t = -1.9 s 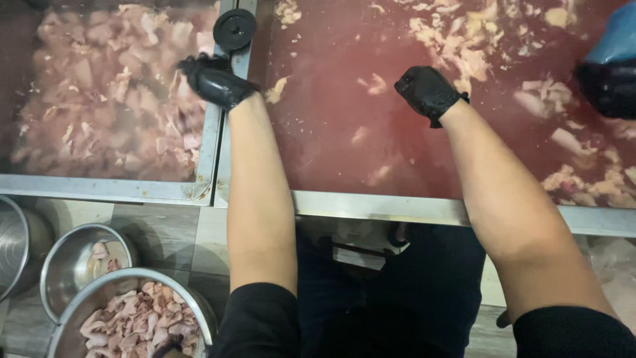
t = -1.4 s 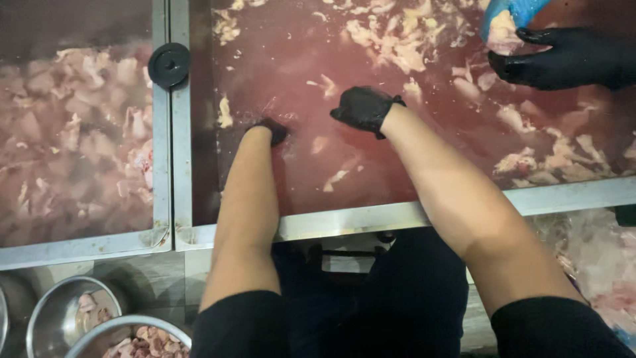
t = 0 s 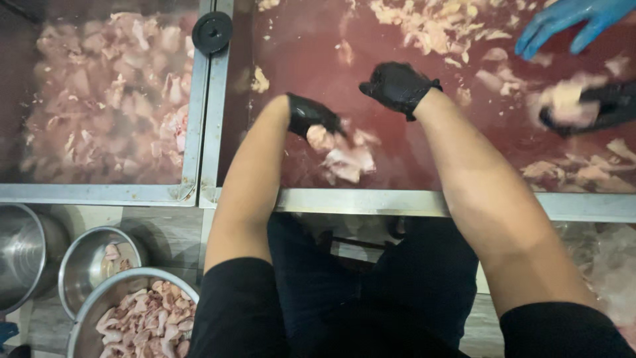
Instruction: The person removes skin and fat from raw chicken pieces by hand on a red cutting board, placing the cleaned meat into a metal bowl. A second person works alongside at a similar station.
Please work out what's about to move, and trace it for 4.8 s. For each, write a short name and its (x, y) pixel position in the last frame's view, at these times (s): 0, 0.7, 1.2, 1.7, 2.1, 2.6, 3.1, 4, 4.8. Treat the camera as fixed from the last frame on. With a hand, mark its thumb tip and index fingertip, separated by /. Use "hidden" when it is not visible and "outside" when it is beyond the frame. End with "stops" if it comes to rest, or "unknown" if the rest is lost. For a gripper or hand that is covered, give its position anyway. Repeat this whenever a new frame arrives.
raw chicken piece: (343, 156) (348, 152) (348, 152) (348, 152) (375, 157) (344, 109) (336, 86) (333, 59) (346, 75)
left hand: (322, 144)/(336, 136) (331, 128)/(327, 128) (321, 153)/(320, 151) (336, 142)/(340, 135) (365, 159)/(372, 154) (346, 101)/(354, 85) (330, 59)/(357, 79) (347, 61)/(355, 56) (336, 60)/(373, 68)
right hand: (360, 89)/(375, 89) (357, 120)/(354, 96) (363, 119)/(372, 110) (359, 122)/(371, 116) (358, 121)/(375, 117) (350, 88)/(351, 94) (361, 82)/(351, 63) (366, 62)/(354, 50) (357, 81)/(375, 68)

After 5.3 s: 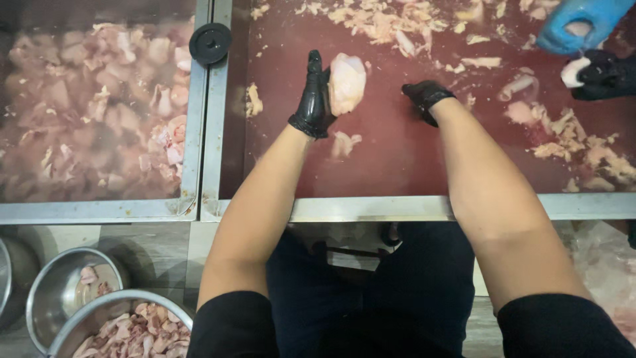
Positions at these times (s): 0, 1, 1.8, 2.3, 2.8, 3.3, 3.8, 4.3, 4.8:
raw chicken piece: (346, 84) (343, 78) (347, 76) (346, 66) (342, 76) (345, 73) (362, 84) (357, 65) (358, 66)
left hand: (313, 54)/(351, 58) (313, 56)/(342, 56) (322, 54)/(345, 58) (323, 51)/(341, 44) (312, 54)/(342, 51) (321, 58)/(345, 56) (345, 60)/(361, 61) (367, 89)/(365, 62) (373, 87)/(368, 61)
right hand: (398, 84)/(403, 91) (403, 81)/(408, 78) (393, 63)/(394, 58) (343, 86)/(359, 70) (402, 80)/(406, 86) (335, 84)/(339, 59) (389, 53)/(398, 55) (369, 66)/(371, 50) (366, 64)/(370, 55)

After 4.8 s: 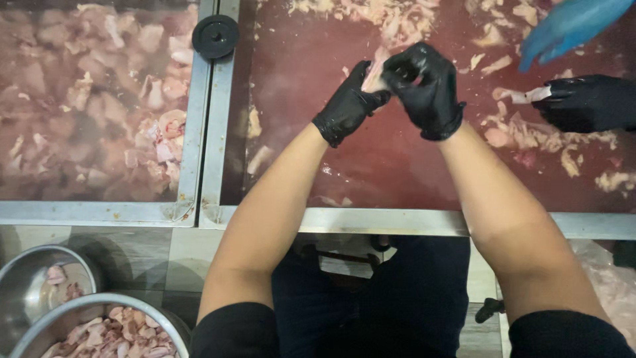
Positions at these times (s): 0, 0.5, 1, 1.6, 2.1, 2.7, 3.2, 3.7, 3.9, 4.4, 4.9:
raw chicken piece: (376, 74) (364, 68) (348, 58) (198, 67) hidden hidden hidden hidden hidden hidden hidden
raw chicken piece: hidden hidden hidden hidden hidden hidden hidden (318, 112) (304, 117) (293, 115) (317, 125)
left hand: (389, 95)/(384, 69) (357, 67)/(367, 52) (354, 58)/(347, 44) (156, 51)/(173, 64) (211, 73)/(197, 74) (227, 72)/(222, 78) (235, 82)/(232, 84) (299, 115)/(295, 120) (295, 111)/(304, 128) (297, 123)/(304, 104) (316, 139)/(327, 127)
right hand: (387, 72)/(393, 63) (414, 88)/(418, 91) (352, 84)/(365, 72) (384, 118)/(380, 113) (364, 143)/(363, 140) (387, 154)/(387, 150) (356, 139)/(358, 134) (318, 108)/(316, 105) (305, 114)/(296, 107) (308, 110)/(294, 110) (325, 73)/(317, 72)

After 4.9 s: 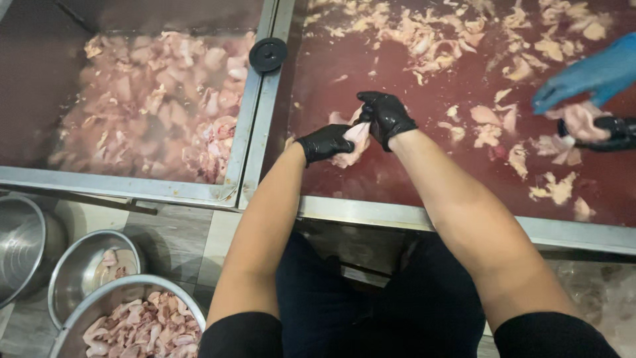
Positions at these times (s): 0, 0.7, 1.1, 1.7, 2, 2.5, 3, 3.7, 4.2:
raw chicken piece: (353, 139) (342, 124) (328, 97) (345, 113) (346, 105) (333, 94) (333, 89) (327, 83) (335, 91)
left hand: (351, 151)/(362, 143) (348, 126)/(353, 114) (321, 70)/(327, 71) (342, 82)/(350, 94) (336, 76)/(349, 87) (337, 78)/(338, 80) (321, 69)/(334, 72) (329, 70)/(327, 68) (339, 77)/(335, 73)
right hand: (362, 94)/(355, 93) (439, 43)/(429, 52) (395, 71)/(385, 85) (344, 96)/(343, 96) (392, 72)/(391, 71) (341, 94)/(339, 89) (370, 68)/(373, 84) (337, 110)/(338, 108) (339, 116)/(344, 120)

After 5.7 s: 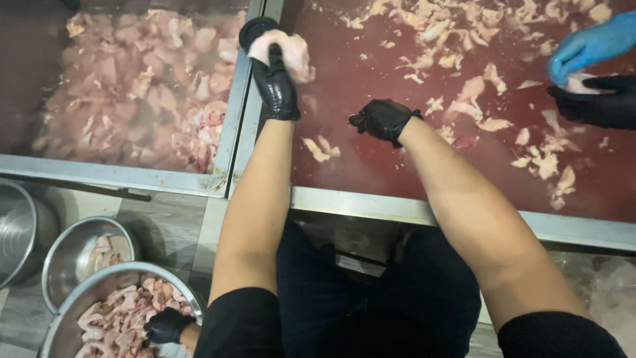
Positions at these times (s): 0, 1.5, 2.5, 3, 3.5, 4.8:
raw chicken piece: hidden hidden (386, 72) (379, 73) (385, 92) (383, 93)
left hand: (269, 38)/(275, 36) (353, 101)/(344, 93) (375, 74)/(379, 75) (384, 65)/(371, 52) (371, 58)/(369, 58) (399, 91)/(399, 71)
right hand: (351, 121)/(358, 127) (443, 152)/(449, 150) (391, 63)/(391, 43) (399, 63)/(394, 69) (404, 93)/(408, 97) (412, 101)/(415, 95)

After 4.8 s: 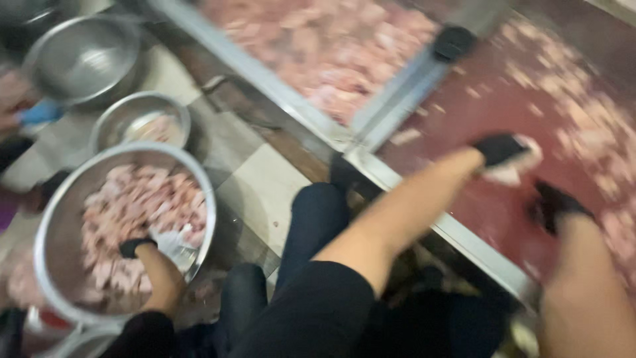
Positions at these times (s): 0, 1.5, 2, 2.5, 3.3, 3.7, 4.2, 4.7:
raw chicken piece: (515, 161) (518, 144) (531, 158) (529, 142) (532, 128) (560, 156) (547, 157) (532, 159)
left hand: (534, 169)/(544, 153) (522, 132)/(527, 125) (538, 158)/(541, 145) (537, 130)/(538, 128) (525, 112)/(532, 118) (544, 147)/(544, 144) (537, 132)/(538, 140) (529, 128)/(521, 145)
right hand: (525, 184)/(531, 180) (567, 162)/(548, 167) (550, 145)/(562, 151) (576, 164)/(564, 180) (524, 162)/(559, 128) (566, 155)/(558, 154) (550, 164)/(574, 135) (549, 154)/(566, 140)

